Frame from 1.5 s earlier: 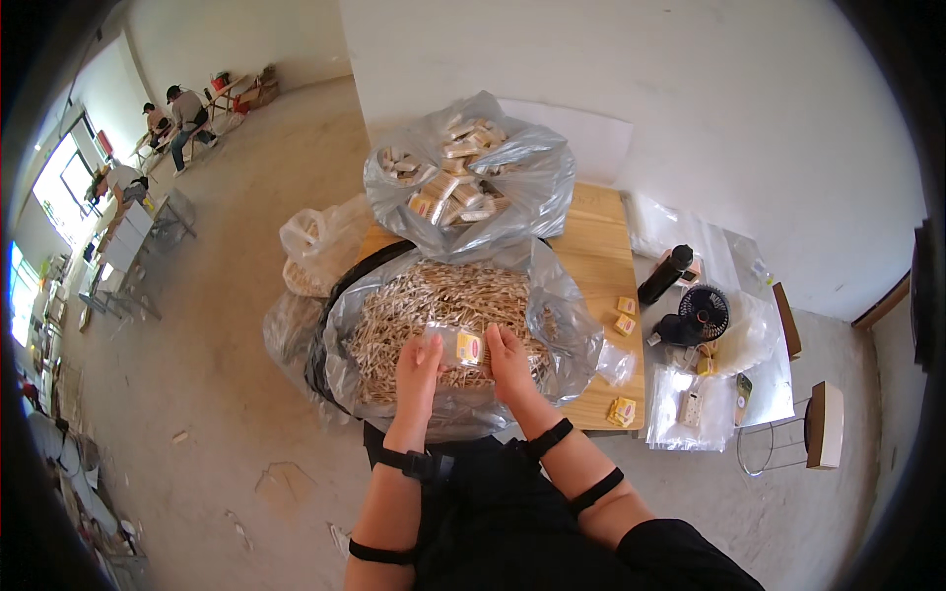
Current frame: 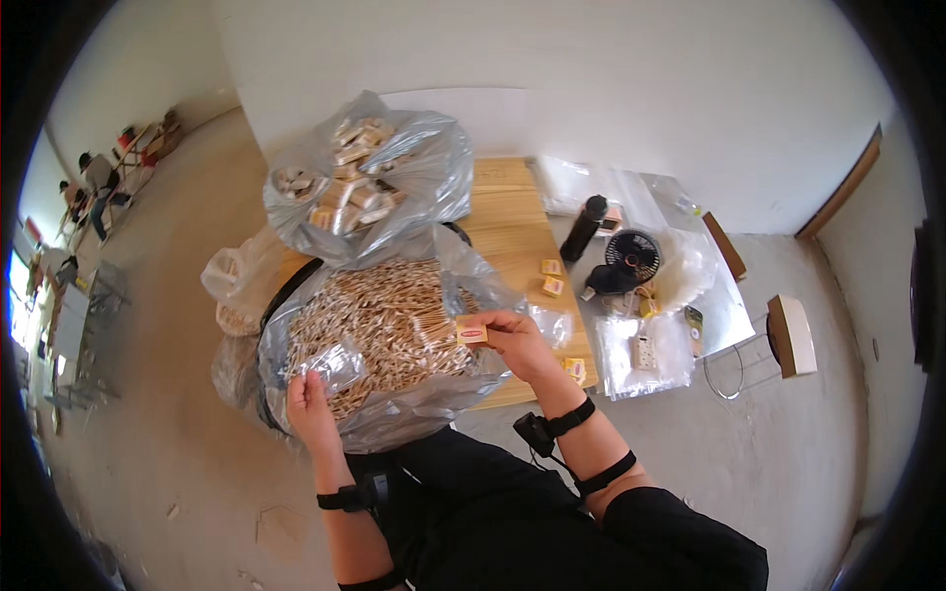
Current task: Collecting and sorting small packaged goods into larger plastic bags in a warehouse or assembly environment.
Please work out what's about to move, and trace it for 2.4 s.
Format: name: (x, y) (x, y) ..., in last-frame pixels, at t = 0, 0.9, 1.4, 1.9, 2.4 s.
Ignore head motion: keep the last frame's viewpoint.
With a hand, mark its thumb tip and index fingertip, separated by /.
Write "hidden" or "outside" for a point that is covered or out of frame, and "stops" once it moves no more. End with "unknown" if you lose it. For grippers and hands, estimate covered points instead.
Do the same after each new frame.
small clear plastic bag: (334, 365) (379, 356) (499, 359) (535, 321) hidden
small yellow label card: (471, 334) (565, 370) (580, 362) hidden hidden
left hand: (313, 373)/(318, 383) (352, 358)/(358, 368) (464, 364)/(467, 369) (375, 385)/(359, 369) (400, 397)/(369, 371)
right hand: (478, 329)/(467, 317) (574, 363)/(574, 359) (524, 361)/(526, 342) (545, 323)/(558, 302) (526, 340)/(530, 311)

